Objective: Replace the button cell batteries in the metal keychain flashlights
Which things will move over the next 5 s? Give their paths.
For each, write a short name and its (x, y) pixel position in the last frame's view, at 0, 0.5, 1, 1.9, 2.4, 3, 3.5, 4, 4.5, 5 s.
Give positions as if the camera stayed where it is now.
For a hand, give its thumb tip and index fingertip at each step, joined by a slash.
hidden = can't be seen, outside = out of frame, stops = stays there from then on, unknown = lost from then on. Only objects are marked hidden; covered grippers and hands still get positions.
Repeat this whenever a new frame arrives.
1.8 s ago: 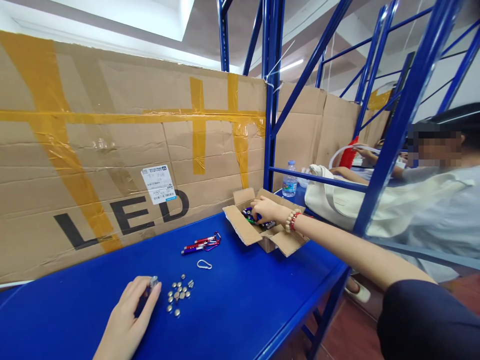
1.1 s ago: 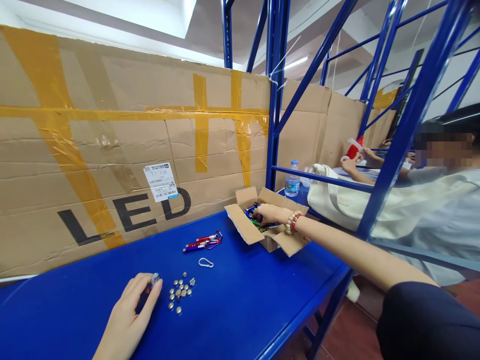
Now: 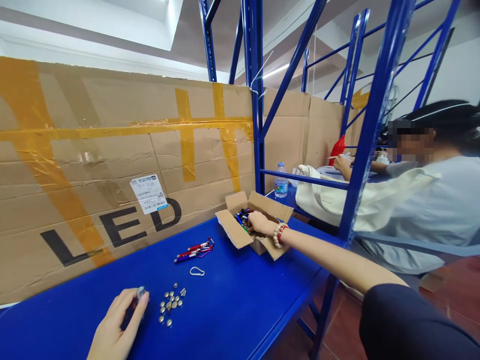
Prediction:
left hand: (152, 298)/(145, 301) (148, 296)/(145, 305) (148, 297)/(145, 307) (147, 298)/(145, 306) (148, 296)/(144, 310) (150, 298)/(144, 315) (148, 301)/(144, 316) (150, 302)/(148, 314) stops

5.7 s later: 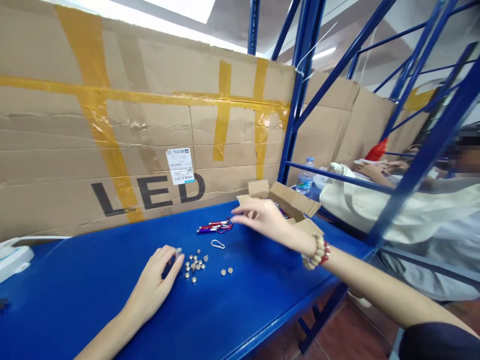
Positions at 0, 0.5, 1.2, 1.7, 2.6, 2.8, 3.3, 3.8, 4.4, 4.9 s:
silver keychain flashlight: (176, 254) (179, 254) (178, 254) (180, 255) (186, 263) stops
silver button cell battery: (223, 272) (223, 272) (223, 272) (223, 272) (223, 272) (224, 272) (213, 254) (187, 266) (190, 261) hidden
silver button cell battery: (230, 270) (230, 270) (230, 270) (230, 270) (230, 270) (230, 270) (230, 270) hidden hidden (222, 262)
left hand: (185, 256)/(180, 265) (186, 257)/(181, 264) (183, 255)/(181, 265) (184, 257)/(185, 261) (189, 263)/(192, 263) (190, 264)/(193, 265) (192, 266)/(187, 273) (188, 266)/(190, 272) stops
right hand: (234, 223)/(234, 217) (270, 216)/(273, 214) (269, 215)/(270, 216) (204, 237)/(200, 235) (209, 261)/(208, 253) (224, 276)/(221, 266) (213, 252)/(215, 255) (193, 270)/(187, 270) (194, 269)/(192, 262) (222, 268)/(222, 265)

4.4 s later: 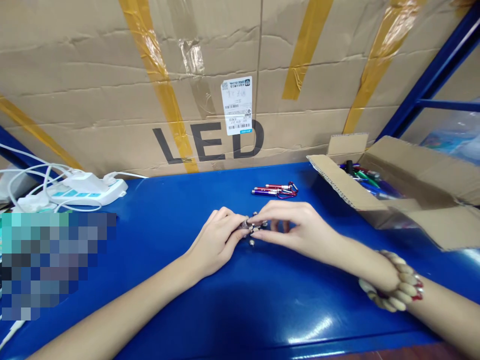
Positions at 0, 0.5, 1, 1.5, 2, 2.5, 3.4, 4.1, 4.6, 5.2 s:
silver keychain flashlight: (243, 225) (245, 225) (247, 226) (247, 227) (247, 227) (248, 231) (253, 240) (251, 234) (233, 222) (224, 224)
silver carabiner clip: (275, 209) (275, 209) (275, 209) (275, 209) (275, 209) (275, 209) (275, 209) (275, 209) (278, 211) (249, 233)
silver button cell battery: hidden (286, 232) (257, 222) hidden hidden hidden hidden hidden hidden hidden
small silver flashlight end cap: (265, 223) (265, 223) (265, 223) (265, 223) (264, 219) (260, 224) (262, 241) (257, 233) hidden hidden
left hand: (246, 227)/(249, 232) (246, 228)/(247, 230) (249, 230)/(251, 233) (248, 230)/(251, 231) (249, 231)/(253, 227) (251, 233)/(256, 226) (251, 241)/(263, 238) (249, 236)/(265, 227) (242, 220)/(246, 218) (243, 220)/(232, 230)
right hand: (256, 236)/(252, 226) (284, 239)/(284, 235) (258, 223)/(257, 222) (259, 218)/(259, 213) (265, 220)/(264, 220) (259, 222)/(259, 224) (254, 239)/(265, 241) (254, 241)/(260, 244) (282, 215)/(280, 208) (257, 241)/(251, 237)

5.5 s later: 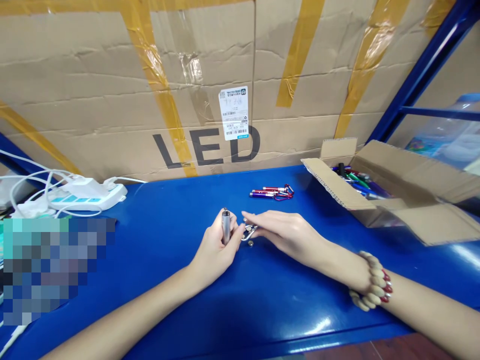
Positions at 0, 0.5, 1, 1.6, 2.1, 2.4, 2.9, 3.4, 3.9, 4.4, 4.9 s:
silver keychain flashlight: (226, 226) (229, 226) (232, 230) (245, 227) (245, 234) (245, 242) (252, 232) (256, 221) (259, 212) (259, 212) (265, 208)
silver carabiner clip: (248, 233) (248, 241) (248, 240) (252, 221) (264, 238) (266, 234) (271, 228) (275, 221) (281, 225) (281, 224) (276, 224)
left hand: (244, 223)/(231, 231) (249, 226)/(234, 233) (249, 227)/(238, 236) (247, 231)/(252, 245) (252, 238)/(255, 229) (252, 244)/(246, 237) (233, 226)/(227, 218) (225, 217)/(224, 213) (225, 218)/(225, 213) (227, 221)/(227, 213) (228, 222)/(229, 215)
right hand: (256, 234)/(242, 222) (253, 251)/(249, 248) (251, 243)/(253, 249) (260, 228)/(244, 217) (257, 221)/(243, 210) (249, 239)/(255, 263) (252, 235)/(240, 235) (252, 225)/(247, 226) (261, 214)/(250, 212) (260, 213)/(251, 212) (267, 215)/(260, 210)

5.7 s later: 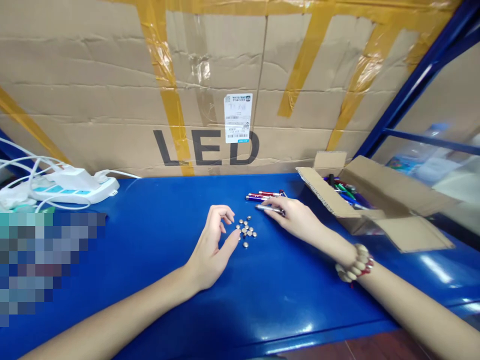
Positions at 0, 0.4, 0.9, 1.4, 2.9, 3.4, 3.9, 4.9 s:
silver keychain flashlight: (268, 209) (261, 216) (258, 210) stops
open cardboard box of flashlights: (360, 200) (360, 200) (360, 200) (360, 200) (360, 200) (360, 200) (360, 200) (359, 225)
right hand: (264, 209)/(259, 207) (273, 221)/(273, 219) (328, 156)/(321, 151) unknown

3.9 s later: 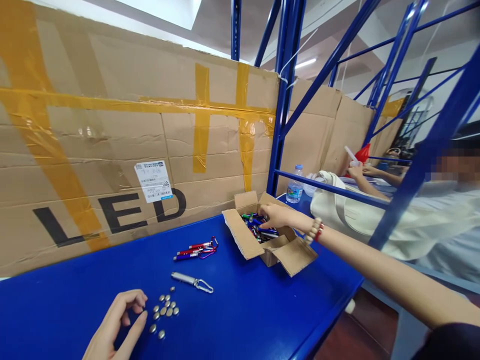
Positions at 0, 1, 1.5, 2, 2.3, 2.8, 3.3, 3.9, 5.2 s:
open cardboard box of flashlights: (266, 233) (258, 267) (247, 296) (244, 301) (243, 302) (242, 307) stops
left hand: (146, 310)/(141, 305) (140, 329)/(144, 331) outside/(243, 294) outside/(233, 342) outside/(233, 352) outside/(228, 358) outside outside outside
right hand: (262, 230)/(260, 220) (250, 285)/(261, 282) (254, 329)/(252, 327) (252, 321)/(237, 303) (254, 280)/(258, 273) (251, 331)/(247, 341) (241, 290)/(247, 298) (245, 342)/(251, 348) (240, 300)/(240, 313)

